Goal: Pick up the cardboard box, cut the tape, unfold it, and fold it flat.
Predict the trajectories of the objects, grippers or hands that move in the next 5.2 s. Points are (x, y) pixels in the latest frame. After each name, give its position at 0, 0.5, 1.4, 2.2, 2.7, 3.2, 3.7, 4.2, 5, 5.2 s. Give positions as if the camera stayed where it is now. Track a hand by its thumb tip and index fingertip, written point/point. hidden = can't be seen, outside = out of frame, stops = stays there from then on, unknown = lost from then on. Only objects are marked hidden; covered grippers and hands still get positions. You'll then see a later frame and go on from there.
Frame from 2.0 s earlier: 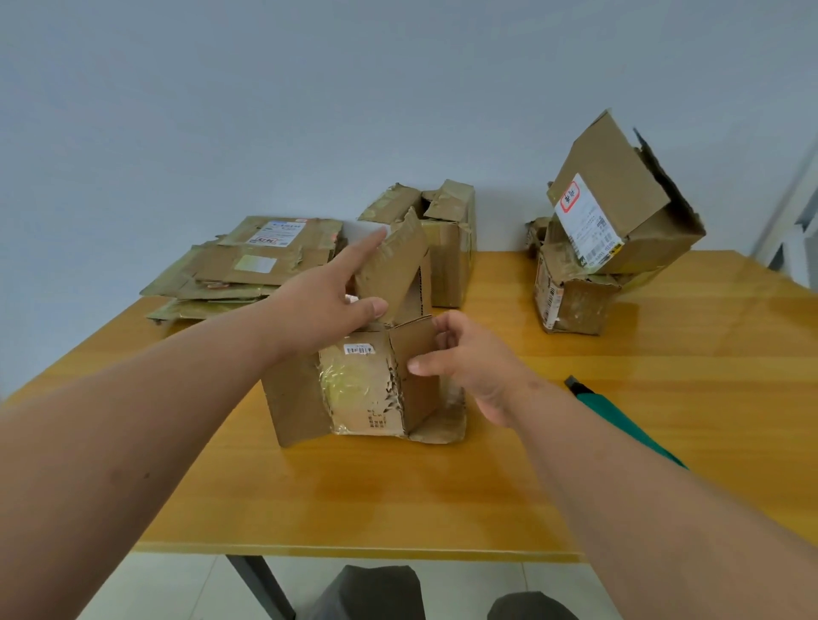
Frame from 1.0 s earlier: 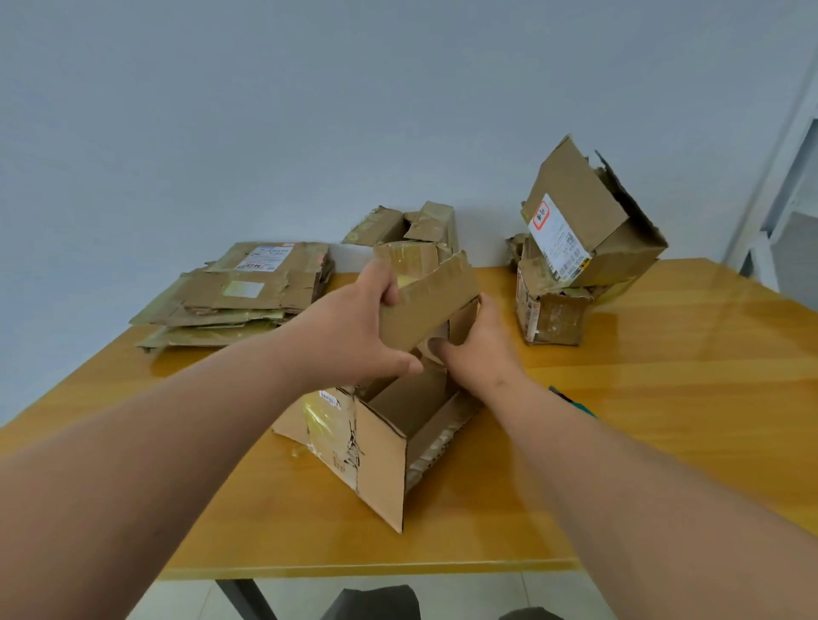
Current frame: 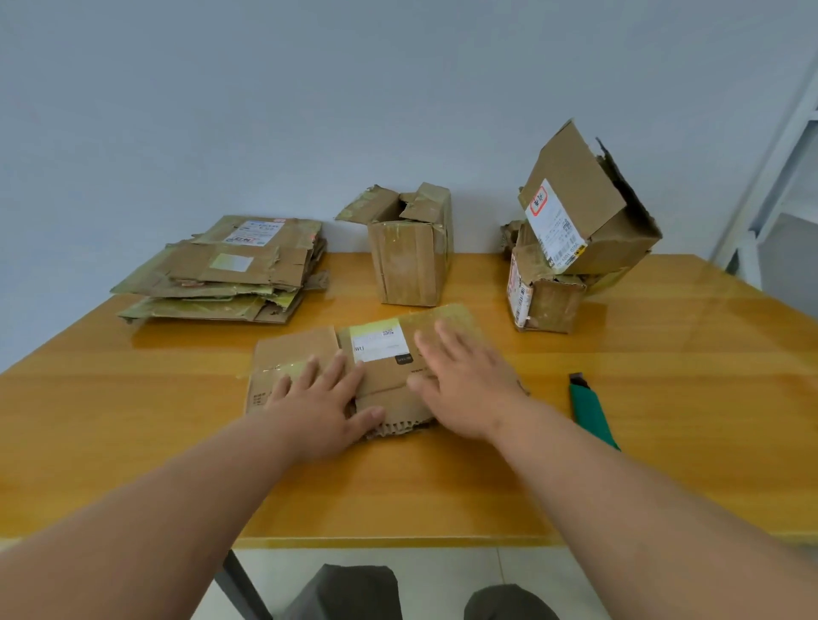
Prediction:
cardboard box with vivo logo: (381, 371) (373, 372) (371, 379) (397, 422) (419, 434) (377, 397) (235, 303) (216, 232) (230, 262) (230, 262)
left hand: (385, 407)/(364, 357) (391, 391)/(366, 344) (354, 369)/(334, 331) (367, 446)/(372, 372) (354, 414)/(344, 362) (300, 384)/(271, 327) (163, 283)/(141, 224) (176, 224)/(190, 194) (236, 280)/(231, 261) (236, 280)/(231, 264)
right hand: (409, 372)/(416, 330) (396, 382)/(403, 352) (402, 358)/(417, 330) (408, 385)/(435, 349) (471, 398)/(477, 386) (446, 354)/(443, 339) (328, 306)/(323, 263) (280, 233)/(276, 222) (239, 286)/(266, 267) (238, 288)/(267, 268)

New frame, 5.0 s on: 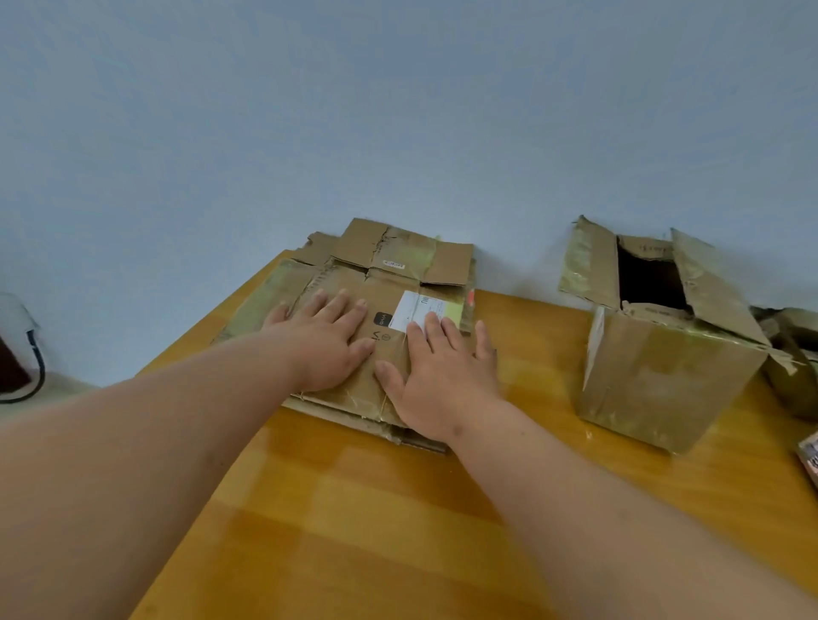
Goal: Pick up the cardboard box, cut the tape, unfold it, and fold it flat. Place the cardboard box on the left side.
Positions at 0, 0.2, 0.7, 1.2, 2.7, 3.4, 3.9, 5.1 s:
cardboard box with blue-and-white label: (665, 345) (665, 345) (665, 345) (679, 349) outside (803, 566) (782, 603) outside
left hand: (372, 335)/(363, 296) (371, 334)/(362, 300) (475, 314)/(467, 267) (619, 349)/(606, 253) outside outside/(786, 495) outside/(811, 562) outside
right hand: (381, 356)/(410, 318) (379, 356)/(411, 318) (590, 343)/(563, 303) (741, 359)/(719, 346) outside outside outside outside

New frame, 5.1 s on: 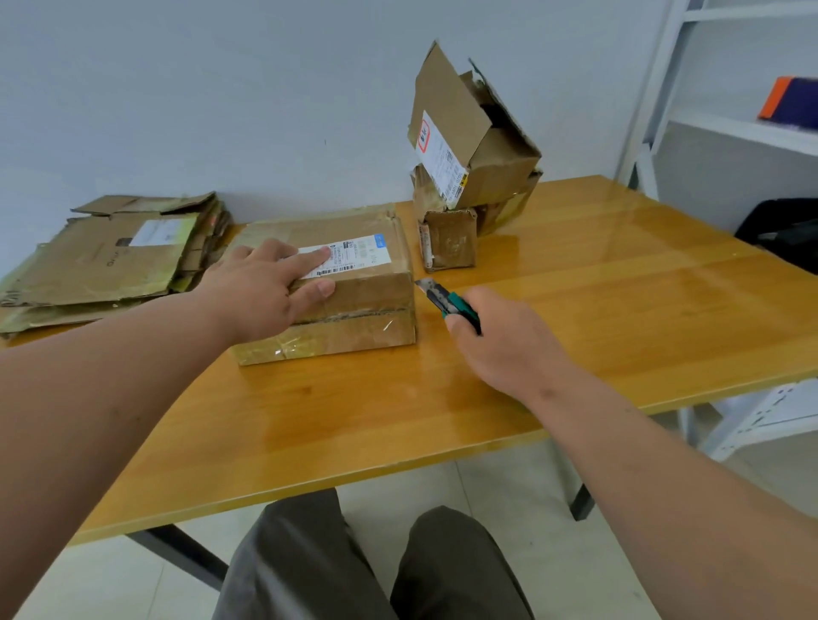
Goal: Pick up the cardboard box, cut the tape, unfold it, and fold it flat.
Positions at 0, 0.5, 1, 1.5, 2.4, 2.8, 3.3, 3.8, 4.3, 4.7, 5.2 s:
cardboard box with blue-and-white label: (332, 281) (333, 282) (333, 283) (331, 283) (326, 285) (321, 285) (318, 284) (318, 283) (316, 283) (296, 280) (296, 281)
green utility knife: (460, 309) (461, 308) (457, 313) (450, 341) (434, 372) (400, 354) (371, 361) (342, 379) (301, 399) (366, 360) (333, 391)
left hand: (327, 280)/(325, 245) (331, 284)/(326, 247) (330, 285)/(327, 248) (330, 283)/(327, 248) (302, 295)/(310, 255) (296, 287)/(306, 255) (296, 283)/(306, 253) (295, 284)/(304, 253) (296, 285)/(302, 253) (242, 330)/(288, 277) (262, 317)/(293, 273)
right hand: (450, 310)/(461, 325) (454, 311)/(466, 322) (452, 318)/(461, 331) (454, 342)/(456, 347) (429, 329)/(425, 327) (410, 322)/(404, 316) (380, 330)/(374, 323) (351, 341)/(347, 336) (318, 361)/(311, 352) (357, 328)/(348, 334) (327, 356)/(318, 355)

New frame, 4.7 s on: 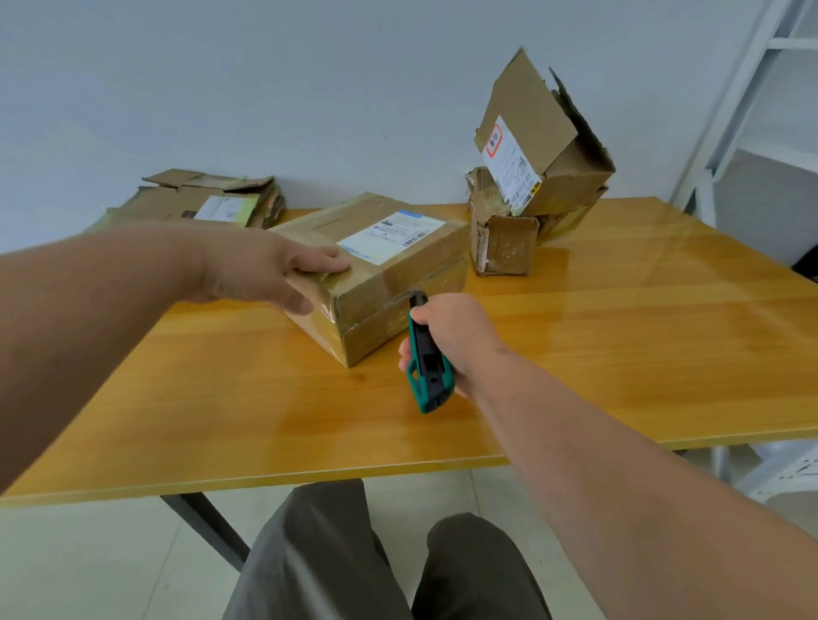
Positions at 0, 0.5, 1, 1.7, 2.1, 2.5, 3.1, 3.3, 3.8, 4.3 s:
green utility knife: (426, 355) (391, 383) (367, 424) (444, 397) (427, 398) (407, 416) (438, 392) (443, 384) stops
left hand: (312, 311)/(358, 265) (332, 301)/(363, 262) (333, 301)/(363, 261) (367, 291)/(375, 259) (365, 289)/(376, 258) (366, 290)/(376, 258) (386, 283)/(391, 253) (391, 281)/(394, 251) stops
right hand: (420, 322)/(412, 328) (389, 347)/(382, 345) (348, 377)/(342, 373) (418, 349)/(410, 341) (406, 351)/(398, 347) (390, 369)/(385, 370) (415, 334)/(418, 346) (421, 329)/(420, 331) stops

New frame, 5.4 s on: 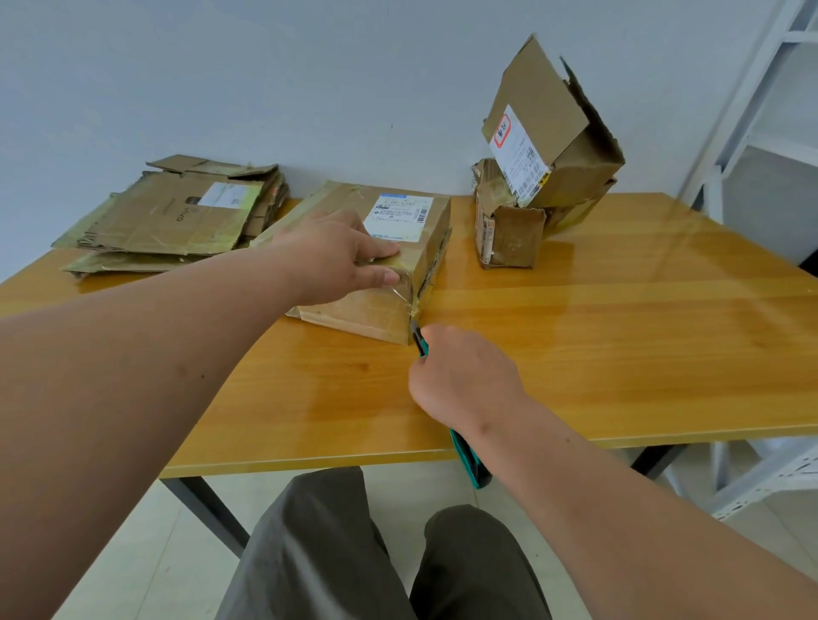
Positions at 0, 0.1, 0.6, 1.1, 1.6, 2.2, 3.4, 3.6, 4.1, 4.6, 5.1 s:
cardboard box with blue-and-white label: (369, 257) (369, 257) (370, 255) (397, 260) (396, 256) (405, 274) (401, 264) (379, 252) (364, 255) (370, 253) (375, 256)
green utility knife: (454, 422) (454, 423) (494, 412) (508, 318) (583, 359) stops
left hand: (399, 271)/(401, 241) (399, 271)/(402, 242) (422, 274)/(395, 249) (337, 278)/(376, 252) (360, 264)/(362, 253) (372, 343)/(360, 258) (355, 228)/(307, 222) (317, 221)/(263, 210) (334, 264)/(253, 209) (266, 297)/(272, 219) (268, 248)/(297, 257)
right hand: (425, 352)/(422, 360) (428, 361)/(424, 366) (457, 363)/(452, 368) (510, 316)/(503, 290) (458, 328)/(444, 298) (470, 334)/(470, 317) (481, 254)/(499, 224) (440, 251)/(458, 231) (431, 237)/(457, 259) (448, 248)/(451, 243) (471, 290)/(465, 246)

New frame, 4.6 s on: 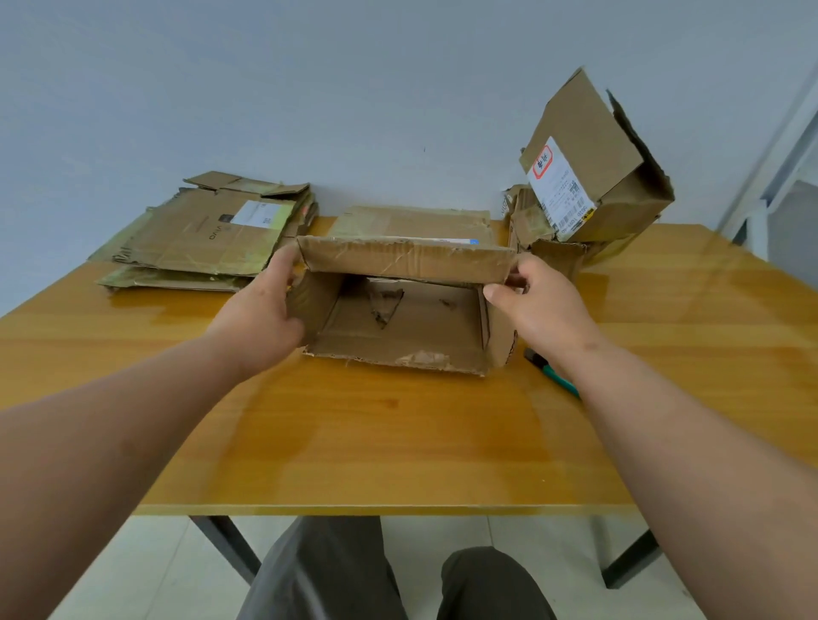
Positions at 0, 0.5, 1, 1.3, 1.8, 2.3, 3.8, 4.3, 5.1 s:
cardboard box with blue-and-white label: (404, 285) (409, 288) (418, 318) (416, 327) (433, 357) (395, 368) (380, 394) stops
green utility knife: (557, 375) (557, 375) (557, 375) (557, 375) (607, 359) (652, 393) stops
left hand: (295, 324)/(306, 247) (301, 276)/(329, 286) (385, 313)/(330, 283) (399, 329)/(335, 262) (417, 366)/(384, 278) (408, 326)/(364, 273) (401, 379)/(380, 314) (393, 356)/(367, 294) (382, 393)/(354, 322)
right hand: (485, 284)/(488, 278) (508, 329)/(502, 280) (492, 382)/(495, 307) (508, 368)/(494, 357) (629, 368)/(619, 331) (467, 381)/(507, 359) (424, 322)/(432, 284) (400, 329)/(422, 296) (416, 336)/(424, 312)

